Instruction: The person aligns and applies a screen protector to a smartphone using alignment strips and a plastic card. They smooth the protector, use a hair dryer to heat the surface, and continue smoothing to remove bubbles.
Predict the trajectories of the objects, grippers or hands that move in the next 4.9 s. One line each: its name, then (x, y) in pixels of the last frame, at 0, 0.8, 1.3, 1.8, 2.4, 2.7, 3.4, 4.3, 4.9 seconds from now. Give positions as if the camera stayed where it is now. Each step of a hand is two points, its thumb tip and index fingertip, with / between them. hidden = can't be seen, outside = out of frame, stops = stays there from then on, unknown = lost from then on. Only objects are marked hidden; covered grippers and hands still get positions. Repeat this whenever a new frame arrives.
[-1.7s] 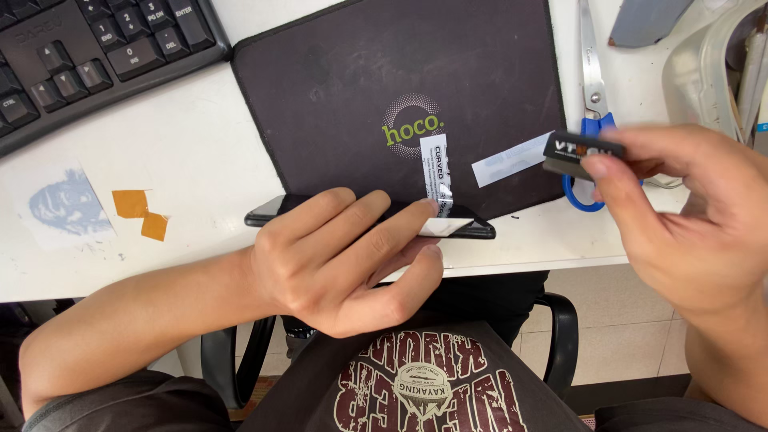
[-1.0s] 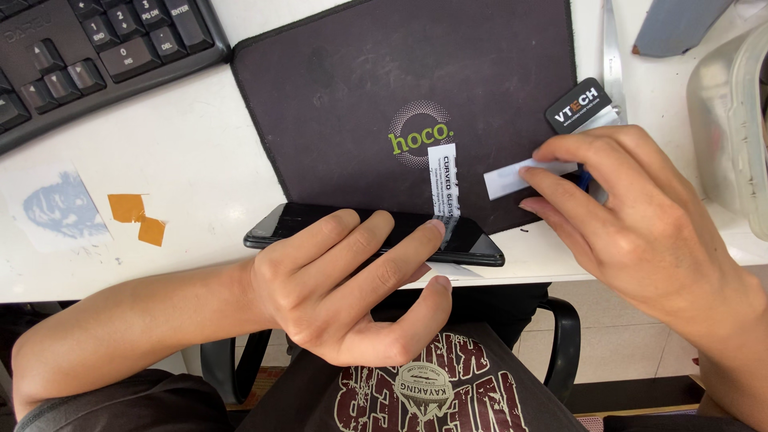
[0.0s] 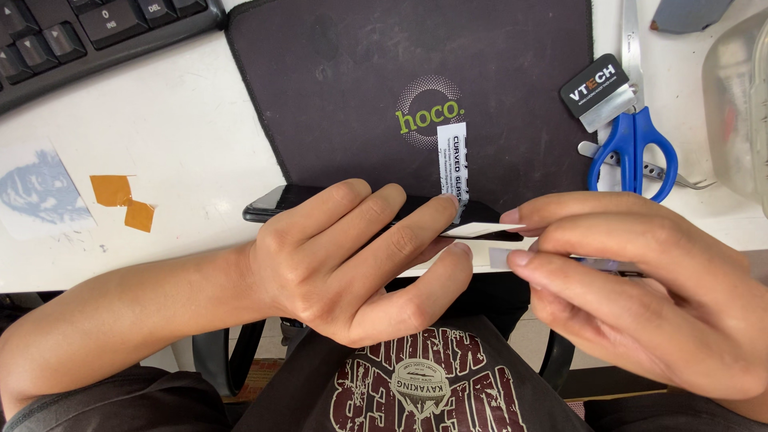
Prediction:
white printed plastic strip: (552, 262) (526, 269) (528, 241) (519, 248) (505, 254) (504, 256) (501, 248) (560, 184) (566, 100)
white strip printed CURVED GLASS: (452, 162) (454, 160) (448, 159) (445, 158) (445, 158) (445, 156) (436, 161) (447, 156) (450, 157)
white plastic strip with faint print: (482, 228) (489, 214) (483, 202) (480, 205) (478, 213) (478, 223) (472, 213) (475, 199) (465, 211)
left hand: (443, 226)/(458, 241) (441, 218)/(461, 233) (440, 225)/(444, 212) (443, 226)/(445, 215) (435, 215)/(442, 226) (443, 227)/(439, 236) (428, 211)/(436, 226) (444, 224)/(432, 219) (445, 223)/(428, 228)
right hand: (521, 259)/(527, 241) (537, 270)/(501, 244) (527, 287)/(503, 225) (520, 276)/(504, 245) (494, 258)/(502, 258) (489, 267)/(498, 264) (527, 260)/(500, 237) (538, 177)/(548, 154) (582, 130)/(580, 81)

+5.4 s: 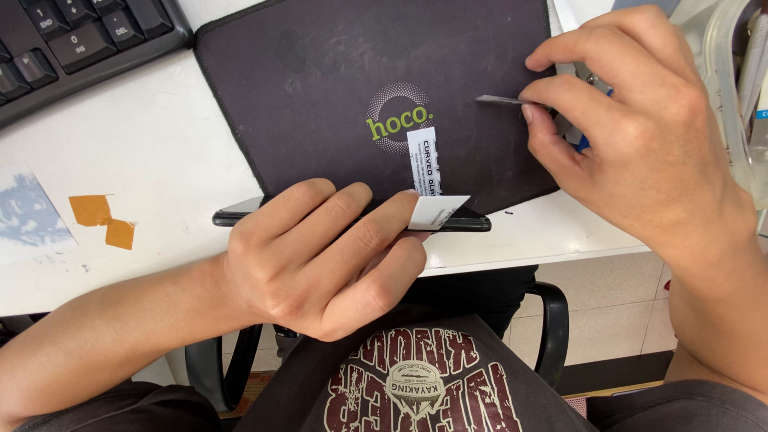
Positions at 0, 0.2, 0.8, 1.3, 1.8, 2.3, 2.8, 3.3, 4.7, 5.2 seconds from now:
black VTECH tool with metal blade: (536, 94) (536, 94) (536, 94) (550, 117) (497, 301) (464, 277) (462, 279) (461, 270) (468, 264) (455, 251)
white printed plastic strip: (523, 102) (505, 131) (456, 164) stops
white plastic strip with faint print: (437, 212) (435, 211) (436, 230) (429, 220) (433, 226) (438, 230) (437, 230) (436, 220) (441, 220) (436, 211)
left hand: (426, 234)/(409, 230) (421, 229)/(409, 231) (446, 228)/(397, 227) (449, 242)/(386, 243) (453, 240)/(382, 246) (447, 241)/(388, 248) (444, 242)/(389, 245) (436, 230)/(375, 257) (400, 236)/(362, 266) (430, 219)/(362, 261)
right hand: (536, 107)/(542, 102) (503, 134)/(503, 113) (597, 115)/(575, 86) (556, 145)/(552, 95) (494, 299)/(499, 286) (460, 276)/(467, 274) (465, 276)/(472, 275) (463, 261)/(472, 264) (503, 242)/(484, 226) (507, 247)/(479, 222)

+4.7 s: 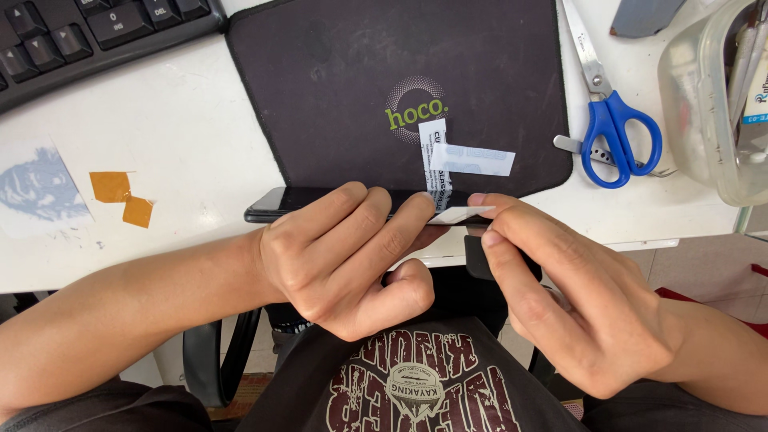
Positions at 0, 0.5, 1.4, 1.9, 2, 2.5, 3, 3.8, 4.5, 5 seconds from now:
black smartphone with yellow tape: (376, 208) (371, 207) (371, 211) (367, 209) (368, 208) (365, 212) (361, 211) (359, 211) (362, 208) (363, 219)
black VTECH tool with metal blade: (491, 253) (481, 240) (481, 240) (473, 222) (468, 218) (473, 208) (556, 249) (481, 265) (473, 264) (476, 250)
white strip printed CURVED GLASS: (434, 157) (429, 159) (429, 160) (429, 160) (430, 160) (428, 157) (430, 159) (428, 159) (428, 153) (421, 167)
white plastic strip with faint print: (460, 215) (454, 206) (452, 208) (453, 200) (454, 201) (446, 184) (441, 201) (444, 213) (443, 211) (434, 216)
left hand: (420, 229)/(382, 259) (448, 214)/(382, 253) (448, 214)/(376, 259) (449, 212)/(373, 254) (449, 209)/(373, 251) (451, 214)/(371, 242) (445, 218)/(371, 246) (443, 222)/(380, 245) (437, 230)/(373, 258) (434, 225)/(369, 262)
right hand: (517, 238)/(500, 221) (520, 243)/(495, 218) (514, 255)/(494, 224) (502, 242)/(484, 210) (507, 239)/(483, 206) (546, 241)/(501, 199) (558, 235)/(551, 200) (484, 257)/(486, 255) (480, 242)/(480, 250) (498, 257)/(483, 234)

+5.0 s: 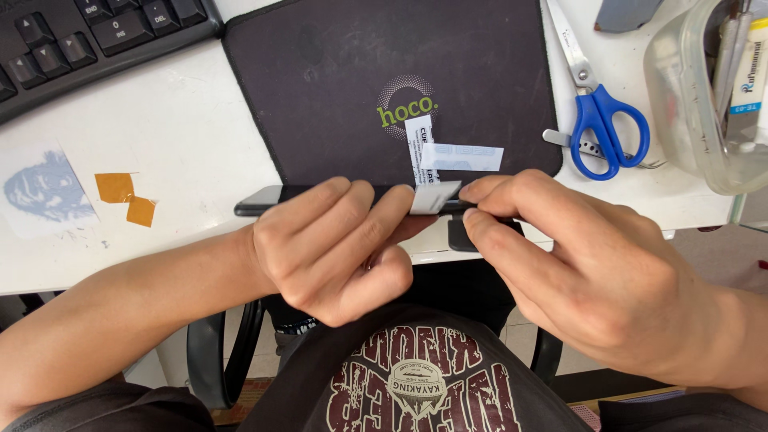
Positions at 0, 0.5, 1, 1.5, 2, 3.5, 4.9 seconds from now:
black smartphone with yellow tape: (366, 203) (368, 206) (368, 205) (362, 208) (356, 204) (364, 181) (361, 184)
black VTECH tool with metal blade: (474, 232) (464, 206) (471, 195) (473, 191) (476, 193) (485, 183) (485, 187)
white printed plastic strip: (462, 157) (462, 157) (462, 157) (462, 157) (462, 157) (533, 223) (507, 229)
white strip printed CURVED GLASS: (421, 151) (417, 158) (412, 158) (408, 160) (413, 152) (428, 127) (421, 130)
white plastic strip with faint print: (433, 198) (435, 184) (434, 175) (429, 177) (431, 178) (437, 176) (440, 184)
left hand: (434, 207)/(372, 243) (432, 205)/(367, 237) (424, 206)/(378, 225) (433, 208)/(402, 224) (430, 205)/(404, 223) (452, 193)/(414, 204) (434, 189)/(415, 209)
right hand: (495, 239)/(480, 215) (486, 226)/(476, 211) (474, 217)/(475, 189) (464, 215)/(467, 186) (504, 153)/(502, 111) (530, 243)/(531, 215) (513, 260)/(518, 228)

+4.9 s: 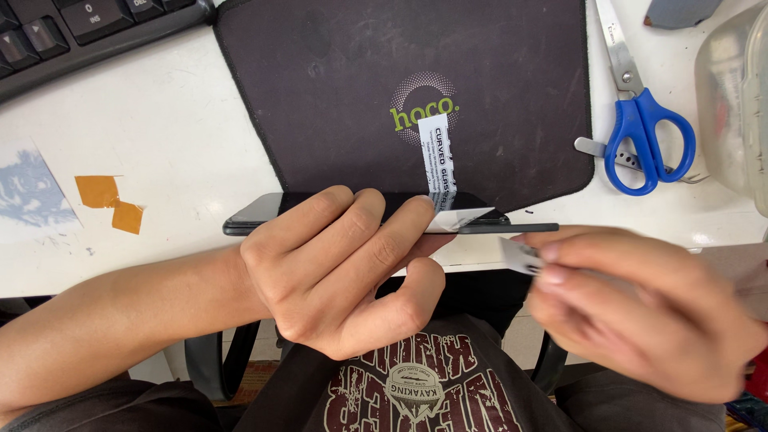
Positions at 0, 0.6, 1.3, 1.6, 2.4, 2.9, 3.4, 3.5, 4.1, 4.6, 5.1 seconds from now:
black smartphone with yellow tape: (366, 216) (366, 215) (359, 214) (361, 212) (354, 219) (352, 220) (356, 221) (355, 222) (356, 225) (355, 229) (356, 234)
black VTECH tool with metal blade: (509, 228) (510, 221) (491, 218) (483, 221) (480, 233) (475, 233) (480, 239) stops
white printed plastic strip: (528, 258) (528, 249) (505, 240) (505, 241) (520, 258) (485, 241) (476, 247) (480, 244) (478, 240) (470, 239) (523, 250)
white strip printed CURVED GLASS: (437, 156) (440, 157) (426, 157) (423, 159) (420, 162) (415, 167) (416, 171) (415, 170) (418, 173) (416, 178) (416, 182)
white plastic strip with faint print: (456, 220) (456, 209) (454, 198) (459, 200) (457, 209) (452, 203) (461, 205) (460, 206) (464, 202) (460, 197) (457, 194)
left hand: (449, 223)/(427, 249) (451, 223)/(417, 242) (438, 221)/(411, 236) (436, 223)/(413, 239) (431, 224)/(412, 243) (421, 230)/(409, 239) (425, 237)/(408, 244) (428, 233)/(407, 248) (427, 229)/(411, 246) (423, 231)/(410, 242) (421, 233)/(408, 243)
right hand: (531, 290)/(541, 263) (534, 261)/(555, 247) (510, 246)/(524, 242) (507, 255)/(517, 249) (521, 264)/(504, 254) (509, 251)/(495, 242) (475, 261)/(470, 249) (487, 267)/(479, 249) (503, 265)/(488, 242) (523, 260)/(487, 233) (544, 224)/(478, 209)

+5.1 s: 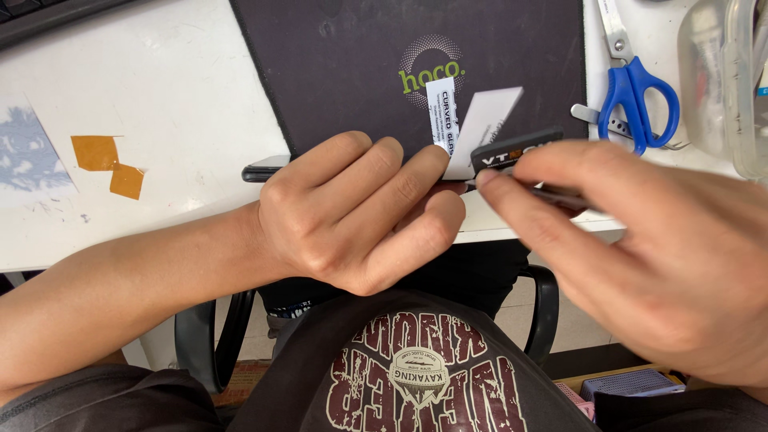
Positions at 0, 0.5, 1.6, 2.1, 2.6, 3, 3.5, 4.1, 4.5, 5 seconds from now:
black smartphone with yellow tape: (380, 174) (380, 188) (379, 224) (371, 226) (372, 196) (377, 144) (334, 200) (349, 190) (359, 153) (395, 84)
black VTECH tool with metal blade: (516, 154) (516, 171) (570, 132) stops
white printed plastic strip: (540, 192) (559, 162) hidden hidden hidden (437, 253) hidden hidden hidden hidden
white strip printed CURVED GLASS: (443, 120) (450, 136) (434, 124) (431, 102) (489, 36) (513, 25) (476, 146) (500, 172) (498, 188) (507, 163)
white plastic strip with faint print: (482, 131) (468, 139) (541, 141) (539, 114) (611, 70) (587, 81) (527, 204) (506, 226) (490, 222) (485, 190)
left hand: (445, 172)/(432, 183) (464, 199)/(417, 195) (465, 224)/(406, 197) (458, 212)/(384, 146) (494, 211)/(454, 133) (255, 287)/(116, 190) (375, 243)/(332, 185) (385, 239)/(333, 171) (385, 199)/(340, 160) (408, 96)/(352, 69)
right hand: (557, 170)/(499, 151) (623, 95)/(566, 91) (595, 139)/(665, 30) (582, 126)/(624, 53) (518, 192)/(500, 162) (524, 198)/(500, 150) (597, 312)/(538, 254) (491, 233)/(491, 231) (473, 222)/(475, 224) (472, 186)/(471, 199)

